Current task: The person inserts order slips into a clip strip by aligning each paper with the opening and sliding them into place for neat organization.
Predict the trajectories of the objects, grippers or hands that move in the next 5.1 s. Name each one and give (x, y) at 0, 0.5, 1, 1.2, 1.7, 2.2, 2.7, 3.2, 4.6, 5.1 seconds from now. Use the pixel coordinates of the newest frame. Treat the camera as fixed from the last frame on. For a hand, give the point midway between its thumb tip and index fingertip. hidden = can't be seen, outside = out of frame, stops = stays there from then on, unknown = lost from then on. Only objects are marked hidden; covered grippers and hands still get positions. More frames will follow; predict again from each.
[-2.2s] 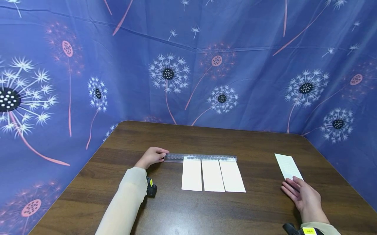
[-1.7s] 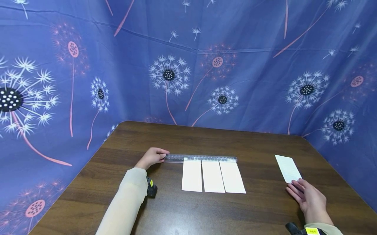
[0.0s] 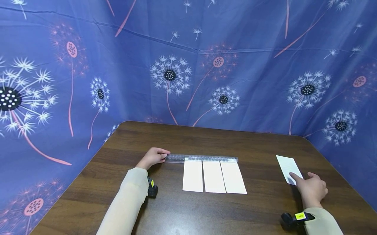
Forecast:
white paper order slip: (290, 170) (289, 169) (285, 169) (284, 169) (291, 170) (296, 172) (290, 173) (285, 171) (275, 167) (267, 165)
right hand: (307, 176) (302, 179) (299, 180) (298, 180) (295, 179) (294, 177) (291, 177) (288, 177) (280, 173) (271, 172)

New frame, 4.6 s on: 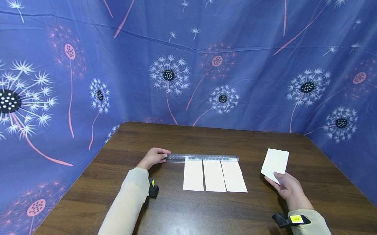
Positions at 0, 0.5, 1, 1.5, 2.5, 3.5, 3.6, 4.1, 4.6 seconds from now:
white paper order slip: (275, 165) (267, 163) (261, 162) (255, 161) (246, 160) (236, 157) (235, 156) (231, 157) (225, 157)
right hand: (281, 171) (271, 170) (265, 169) (265, 169) (257, 167) (244, 164) (243, 164) (239, 164) (234, 163)

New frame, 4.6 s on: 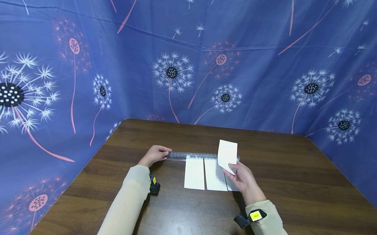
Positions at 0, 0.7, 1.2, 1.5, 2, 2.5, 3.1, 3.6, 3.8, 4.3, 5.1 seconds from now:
white paper order slip: (227, 156) (222, 156) (216, 158) (214, 159) (207, 160) (202, 161) (196, 163) (191, 164) (190, 164) (185, 166) (180, 169)
right hand: (235, 162) (230, 163) (225, 165) (223, 166) (218, 167) (211, 168) (206, 170) (201, 171) (201, 172) (196, 174) (188, 177)

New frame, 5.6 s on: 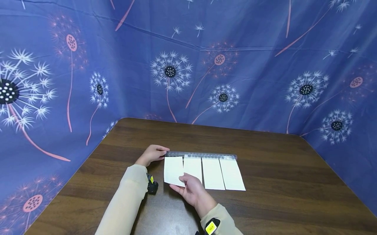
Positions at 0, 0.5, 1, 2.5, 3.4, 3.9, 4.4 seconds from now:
right hand: (181, 177) (178, 177) (177, 175) (180, 173) (189, 174) (193, 177) unknown

